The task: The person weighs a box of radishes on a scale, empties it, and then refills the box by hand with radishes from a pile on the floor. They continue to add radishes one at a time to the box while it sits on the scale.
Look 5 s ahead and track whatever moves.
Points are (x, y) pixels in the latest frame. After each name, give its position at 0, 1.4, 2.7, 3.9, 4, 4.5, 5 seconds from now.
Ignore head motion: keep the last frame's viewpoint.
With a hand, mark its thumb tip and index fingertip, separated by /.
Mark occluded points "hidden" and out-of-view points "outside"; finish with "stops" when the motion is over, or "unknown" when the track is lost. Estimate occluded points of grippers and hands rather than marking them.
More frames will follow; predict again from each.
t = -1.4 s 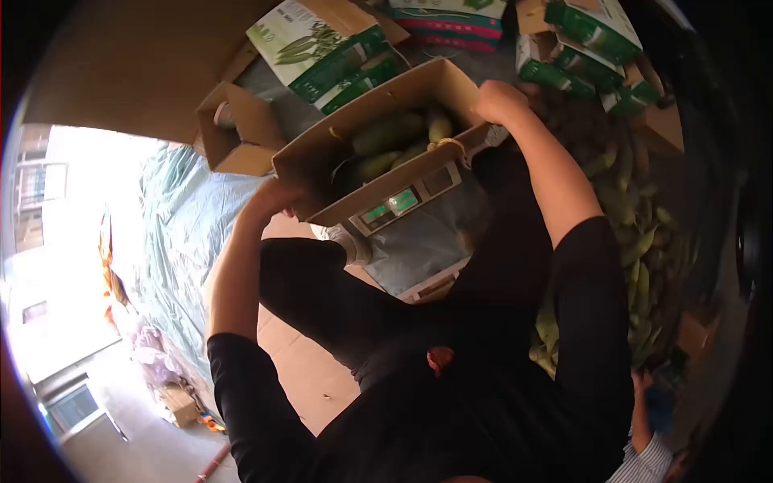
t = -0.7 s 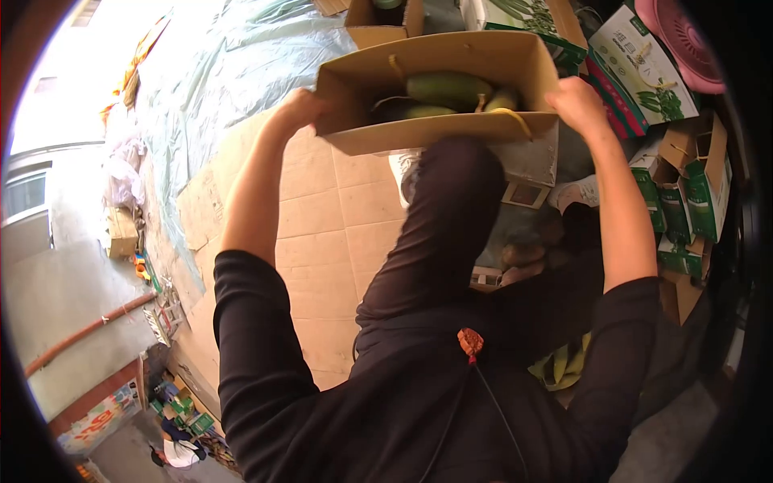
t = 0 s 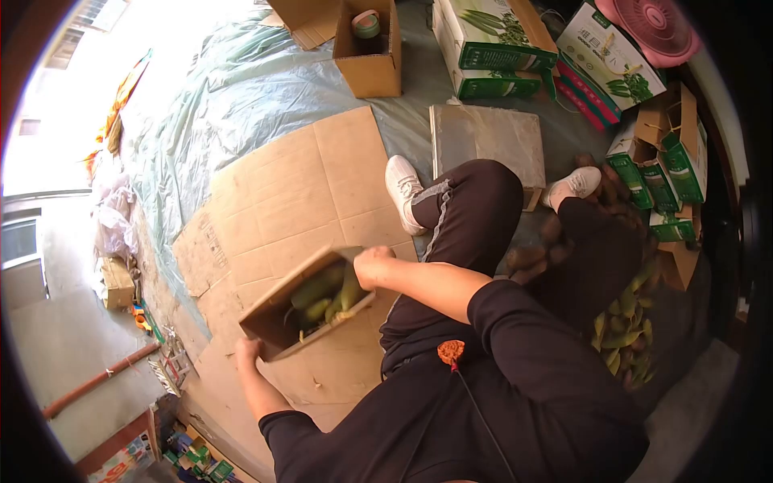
green and white carton with yellow rope handles: (684, 145) (684, 145) (684, 145) (683, 176) (684, 188) (659, 175) (585, 110)
left hand: (260, 341)/(255, 343) (368, 288)/(360, 281) (574, 161)/(582, 147) (536, 171)/(542, 161) (540, 173)/(546, 162) (577, 163)/(573, 157) (605, 108)/(595, 95)
right hand: (373, 281)/(369, 273) (554, 187)/(549, 184) (647, 184)/(644, 179) (698, 206)/(695, 210) (702, 224)/(699, 227) (705, 267)/(708, 252) (626, 226)/(622, 224)

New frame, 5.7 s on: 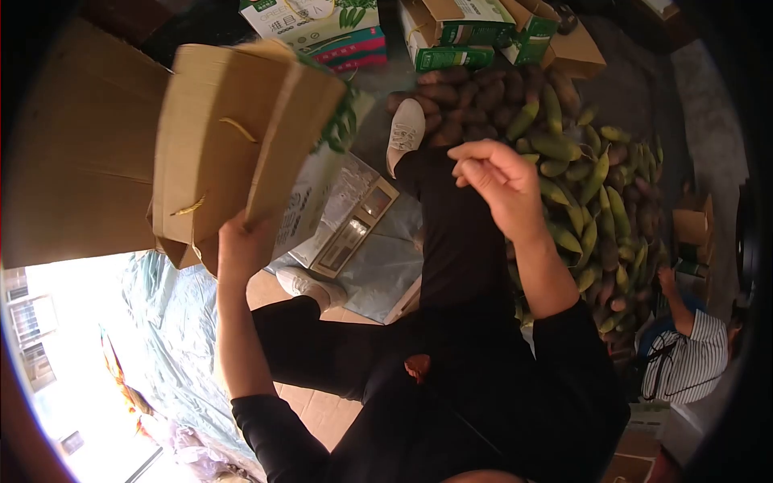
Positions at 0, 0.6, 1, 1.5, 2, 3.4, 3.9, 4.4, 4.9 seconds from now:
green and white carton with yellow rope handles: (256, 157) (279, 180) (281, 181) (282, 182) (282, 179) stops
empty green and white radish carton: hidden (669, 287) (669, 287) (669, 287) (669, 287) (669, 287) (662, 248) (622, 212) (550, 47)
green radish: hidden hidden hidden (536, 193) (529, 181) hidden hidden hidden (330, 169)
left hand: (268, 221)/(266, 210) (301, 246)/(300, 234) stops
right hand: (467, 165)/(454, 152) (468, 198)/(464, 193) (479, 229)/(479, 231) (490, 220)/(488, 220) (516, 197)/(532, 203) (527, 231)/(527, 226) (666, 271)/(688, 269) (616, 263)/(623, 254) (584, 94)/(586, 85)

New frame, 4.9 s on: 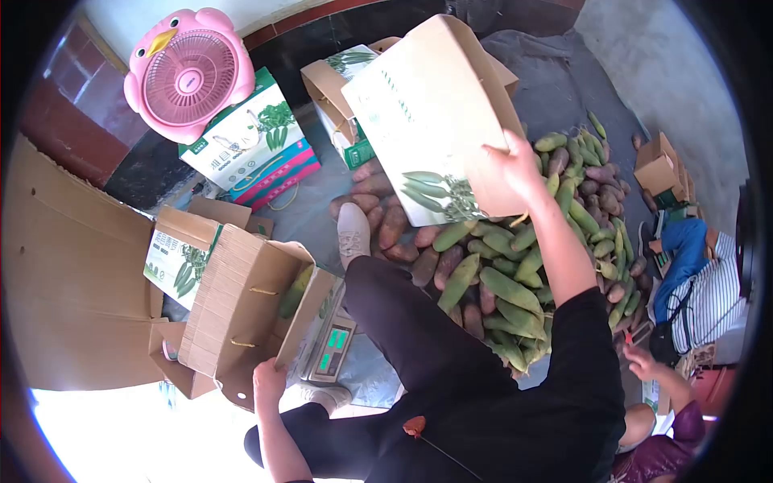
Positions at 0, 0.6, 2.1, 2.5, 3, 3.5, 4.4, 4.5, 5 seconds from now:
empty green and white radish carton: (435, 121) (362, 57) (347, 69) (346, 110) stops
thick green radish: (510, 291) (510, 291) (510, 291) (510, 291) (510, 291) (500, 281) (240, 307) (240, 331) hidden
right hand: (484, 147)/(485, 136) (403, 59)/(405, 55) (400, 72)/(409, 62) (438, 204)/(434, 200) (465, 309)/(467, 303) (506, 303)/(511, 278) (273, 301)/(250, 286) (260, 324)/(247, 314) (259, 354)/(250, 347)

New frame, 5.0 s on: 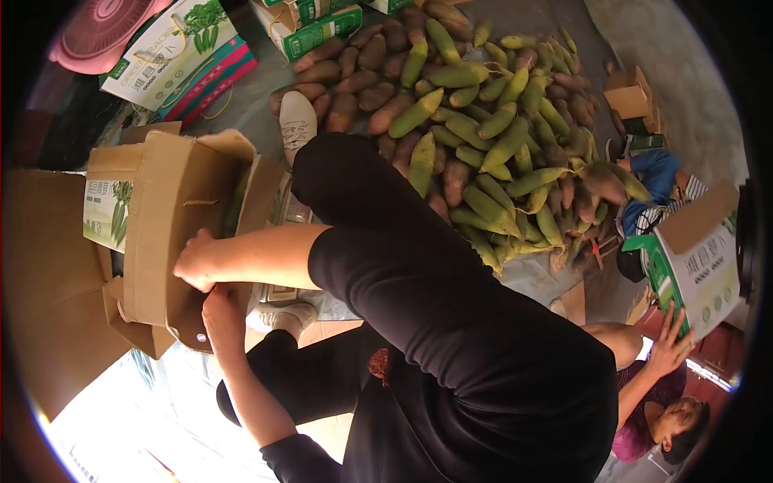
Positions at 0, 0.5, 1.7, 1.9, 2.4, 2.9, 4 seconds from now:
green and white carton with yellow rope handles: (193, 235) (200, 239) (196, 239) (192, 244) (189, 259) (194, 229) (204, 228)
pale green radish: (422, 164) hidden hidden (371, 114) (152, 244) (213, 247) (213, 247)
right hand: (205, 284)/(194, 278) (226, 142)/(217, 116) (411, 159)/(397, 144) (381, 132)/(370, 104) (175, 240)/(137, 223) (179, 281)/(176, 273) (467, 199)/(469, 190)

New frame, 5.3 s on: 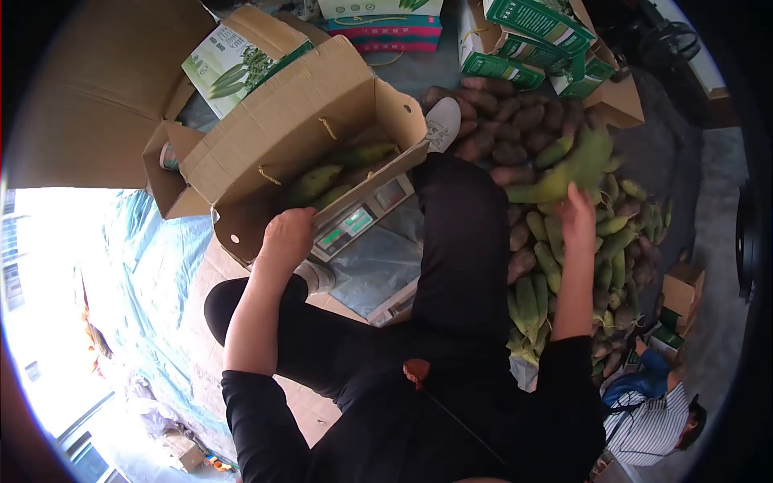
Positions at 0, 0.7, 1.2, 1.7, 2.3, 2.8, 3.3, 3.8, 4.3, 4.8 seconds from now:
green and white carton with yellow rope handles: (308, 155) (299, 149) (305, 150) (322, 148) (320, 150) (325, 149) (316, 152) (323, 152) (321, 150) (325, 154)
large tapered green radish: (577, 169) (326, 155) (340, 154) (351, 152) stops
curved green radish: (582, 311) (582, 311) (582, 311) (582, 311) (570, 307) (583, 270) (576, 261) (559, 139) (348, 161) (348, 161)
left hand: (312, 230)/(312, 215) (312, 226)/(311, 217) (317, 226)/(315, 218) (314, 227)/(317, 213) (314, 220)/(315, 210) (317, 221)/(318, 213) (292, 238)/(294, 237) (290, 235)/(292, 241) (302, 233)/(295, 239) (311, 233)/(299, 229)
right hand: (573, 185)/(571, 173) (329, 150)/(323, 160) (406, 184)/(393, 158) (585, 267)/(586, 268) (592, 306)/(594, 312) (573, 277)/(586, 280) (565, 270)/(580, 267) (561, 156)/(589, 137) (480, 154)/(488, 133) (560, 284)/(563, 286)

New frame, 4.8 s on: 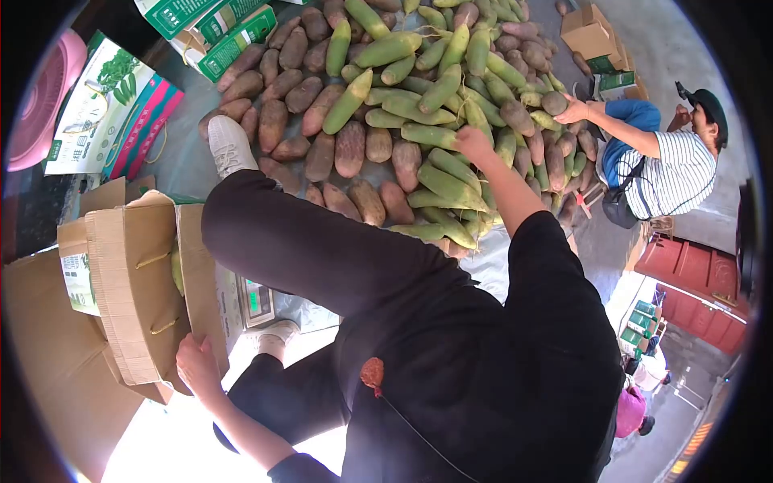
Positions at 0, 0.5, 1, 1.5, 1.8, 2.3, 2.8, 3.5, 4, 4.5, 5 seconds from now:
green and white carton with yellow rope handles: (157, 290) (152, 291) (155, 296) (154, 304) (154, 311) (154, 300) (154, 295) (147, 289) (151, 290) (150, 295) (153, 297)
stout green radish: (449, 186) (441, 183) (440, 176) (270, 105) (139, 273) (181, 281) stops
green radish with thin root: (505, 149) (505, 149) (505, 149) (505, 149) (505, 149) (505, 149) (505, 149) (506, 148) (508, 146) (504, 123) (431, 91)
left hand: (205, 342)/(197, 348) (206, 334)/(197, 337) (207, 339)/(204, 344) (202, 353)/(203, 352) (199, 352)/(202, 353) (200, 343)/(199, 352) (206, 334)/(197, 336) (208, 332)/(198, 335) (208, 328)/(198, 330) (207, 334)/(198, 332) (202, 344)/(196, 345)
right hand: (451, 144)/(458, 141) (455, 204)/(462, 177) (448, 198)/(451, 175) (282, 141)/(255, 100) (142, 276)/(104, 270) (263, 156)/(263, 139) (439, 193)/(440, 188) (498, 182)/(497, 179) (499, 156)/(498, 155) (511, 101)/(505, 98) (477, 58)/(463, 53)

